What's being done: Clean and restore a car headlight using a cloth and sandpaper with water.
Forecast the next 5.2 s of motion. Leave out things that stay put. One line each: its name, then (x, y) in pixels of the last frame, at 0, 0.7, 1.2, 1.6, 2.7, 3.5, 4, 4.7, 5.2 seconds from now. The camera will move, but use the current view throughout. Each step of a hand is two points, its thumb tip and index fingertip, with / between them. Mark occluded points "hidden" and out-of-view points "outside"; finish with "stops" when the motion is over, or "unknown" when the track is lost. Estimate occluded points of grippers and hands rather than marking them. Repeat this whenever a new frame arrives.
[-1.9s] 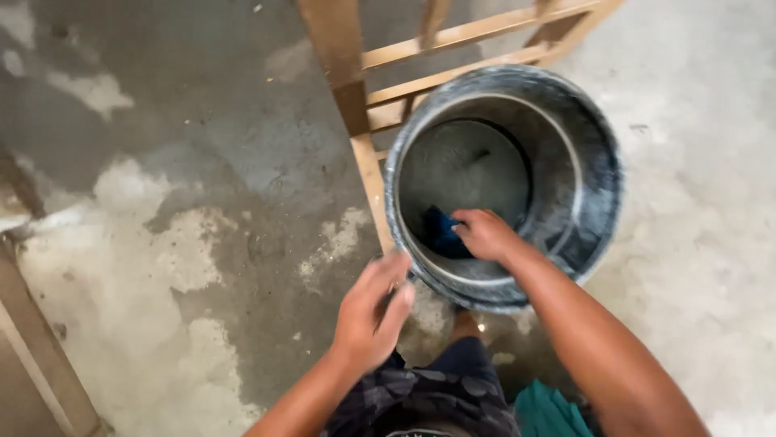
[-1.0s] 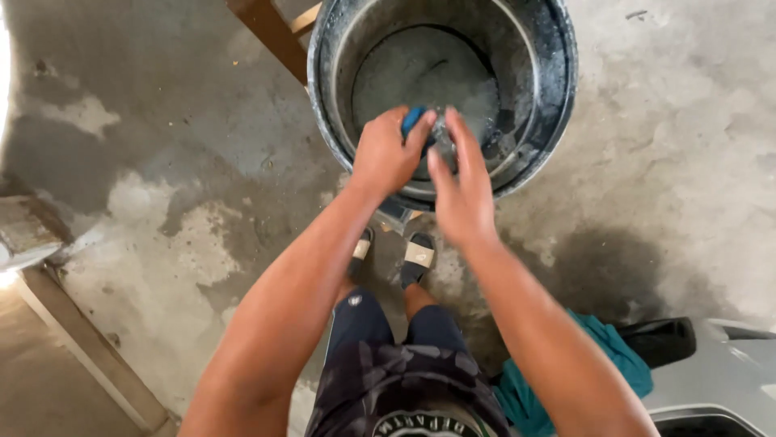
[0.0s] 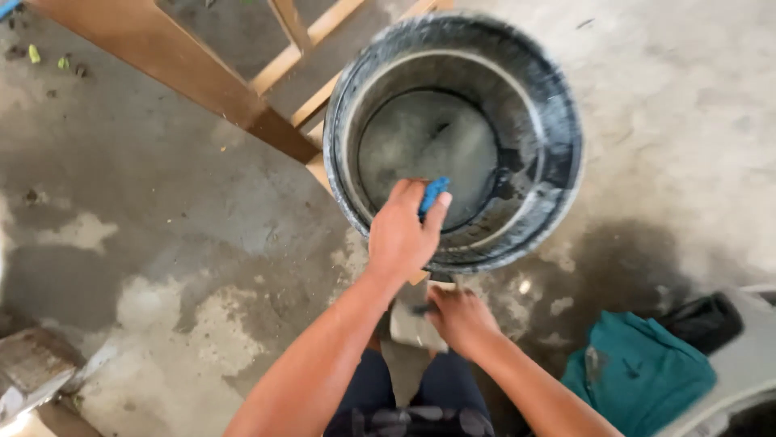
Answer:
blue cloth: (433, 195) (442, 226) (468, 265) (490, 391) outside outside outside outside outside
dark sandpaper with sanding block: (416, 317) (483, 298) (530, 284) outside outside outside outside outside outside
left hand: (449, 199)/(438, 190) (445, 222)/(446, 215) (470, 248)/(473, 256) (511, 398)/(510, 397) outside outside outside outside outside
right hand: (432, 314)/(435, 293) (464, 230)/(469, 218) (522, 302)/(537, 294) outside outside outside outside outside outside

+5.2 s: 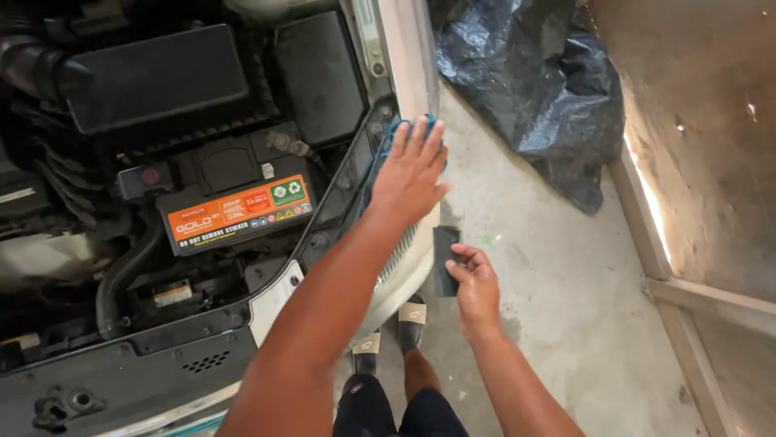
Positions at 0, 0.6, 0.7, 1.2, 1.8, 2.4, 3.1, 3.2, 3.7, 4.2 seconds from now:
blue cloth: (412, 138) (391, 206) (396, 186) (364, 208) (368, 197) stops
dark sandpaper with sanding block: (446, 260) (435, 237) (432, 234) (422, 198) (411, 223) (414, 154) (407, 224) (403, 232) (397, 225) (404, 238)
left hand: (445, 192)/(446, 145) (396, 244)/(407, 213) (402, 226)/(411, 196) (361, 231)/(364, 207) (366, 213)/(364, 198) stops
right hand: (448, 263)/(452, 248) (436, 240)/(444, 226) (433, 237)/(441, 222) (425, 215)/(429, 194) (402, 224)/(408, 207) (411, 178)/(418, 160) (404, 224)/(406, 201) (401, 236)/(402, 213) (398, 233)/(399, 208) (401, 240)/(401, 220)

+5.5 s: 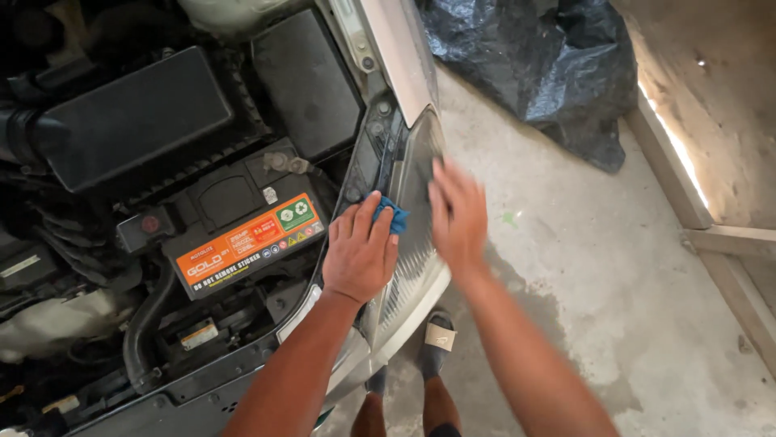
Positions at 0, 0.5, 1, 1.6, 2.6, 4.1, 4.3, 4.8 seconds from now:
dark sandpaper with sanding block: (439, 174) (438, 170) (433, 157) (427, 212) (432, 166) (432, 139) (432, 155) (432, 149)
right hand: (432, 188)/(436, 166) (436, 188)/(440, 167) (437, 177)/(439, 155) (421, 217)/(423, 193) (427, 169)/(430, 144) (428, 156)/(430, 127) (426, 165)/(427, 136) (428, 170)/(423, 141)

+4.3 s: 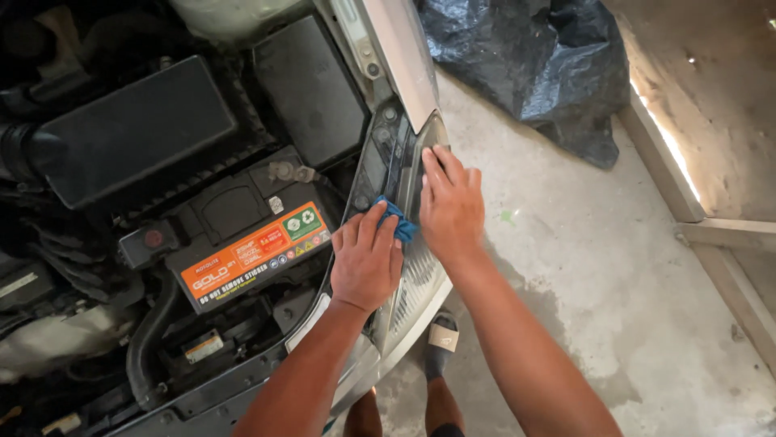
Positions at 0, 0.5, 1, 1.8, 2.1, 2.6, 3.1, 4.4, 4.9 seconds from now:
blue cloth: (396, 220) (396, 218) (396, 220) (392, 218) (393, 224) (389, 228) (389, 230) (389, 238) (389, 238)
dark sandpaper with sanding block: (435, 160) (435, 154) (441, 153) (428, 251) (434, 237) (420, 261) (415, 271) (448, 225) (445, 239)
left hand: (396, 243)/(392, 215) (397, 245)/(392, 217) (395, 244)/(393, 218) (394, 243)/(391, 218) (392, 245)/(389, 219) (382, 245)/(385, 223) (380, 248)/(380, 227) (386, 262)/(385, 239) (386, 263)/(385, 239)
right hand: (430, 170)/(430, 141) (431, 174)/(427, 146) (435, 180)/(431, 154) (435, 253)/(434, 228) (436, 240)/(435, 218) (431, 268)/(419, 243) (425, 276)/(414, 257) (445, 231)/(444, 210) (443, 243)/(441, 220)

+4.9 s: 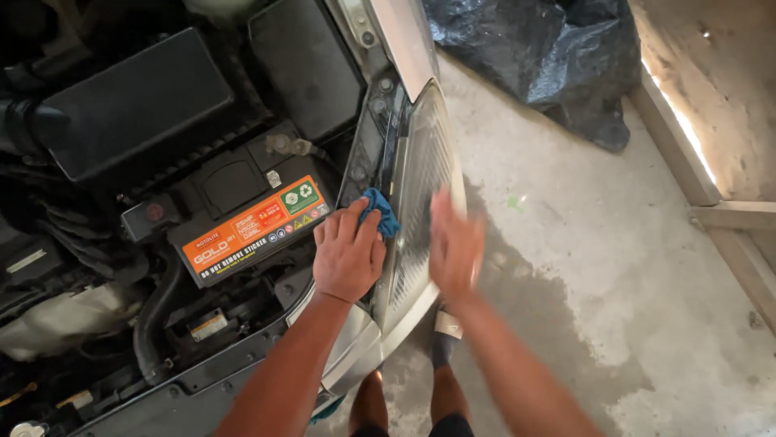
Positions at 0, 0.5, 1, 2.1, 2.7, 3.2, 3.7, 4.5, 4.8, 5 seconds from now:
blue cloth: (381, 212) (379, 213) (380, 217) (383, 215) (379, 215) (380, 216) (381, 215) (425, 212) (419, 202) (421, 177)
dark sandpaper with sanding block: (439, 215) (418, 222) (413, 236) (440, 164) (437, 125) (439, 135) (425, 177) (483, 268) (471, 211) (459, 164)
left hand: (378, 238)/(376, 213) (378, 238)/(376, 213) (379, 238)/(376, 213) (380, 236)/(378, 213) (380, 238)/(376, 215) (380, 238)/(378, 214) (380, 237)/(378, 213) (423, 253)/(440, 216) (411, 245)/(431, 213) (414, 221)/(425, 187)
right hand: (436, 218)/(435, 196) (424, 229)/(410, 205) (425, 248)/(408, 224) (441, 178)/(435, 154) (436, 145)/(436, 120) (439, 157)/(435, 134) (428, 195)/(413, 166) (486, 258)/(484, 240) (471, 208)/(476, 185) (454, 171)/(458, 147)

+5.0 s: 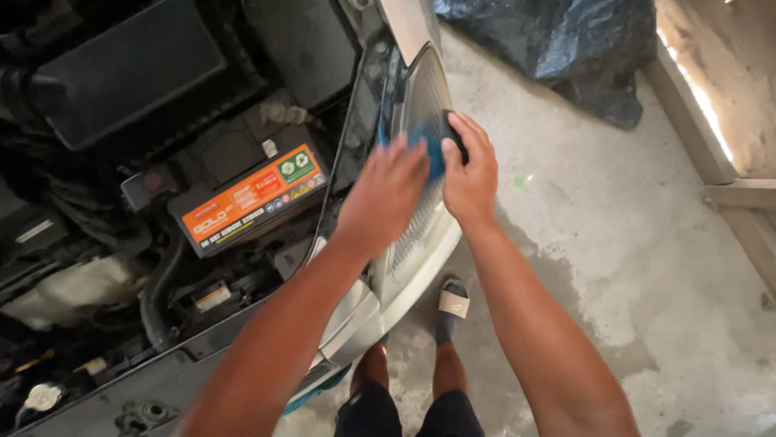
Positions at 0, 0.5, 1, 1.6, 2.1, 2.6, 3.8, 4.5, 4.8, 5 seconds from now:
blue cloth: (415, 149) (356, 200) (356, 199) (355, 193) stops
dark sandpaper with sanding block: (455, 137) (407, 251) (403, 264) (412, 227) (391, 267) (391, 290) (415, 194) (401, 255) (411, 169) (397, 246)
left hand: (408, 195)/(419, 160) (358, 229)/(358, 201) (357, 225)/(355, 197) stops
right hand: (449, 144)/(453, 120) (408, 256)/(401, 237) (405, 259)/(403, 241) (413, 238)/(404, 223) (394, 278)/(389, 261) (386, 297)/(386, 283) (406, 223)/(397, 199) (403, 256)/(395, 234) (412, 196)/(399, 172) (396, 257)/(388, 236)

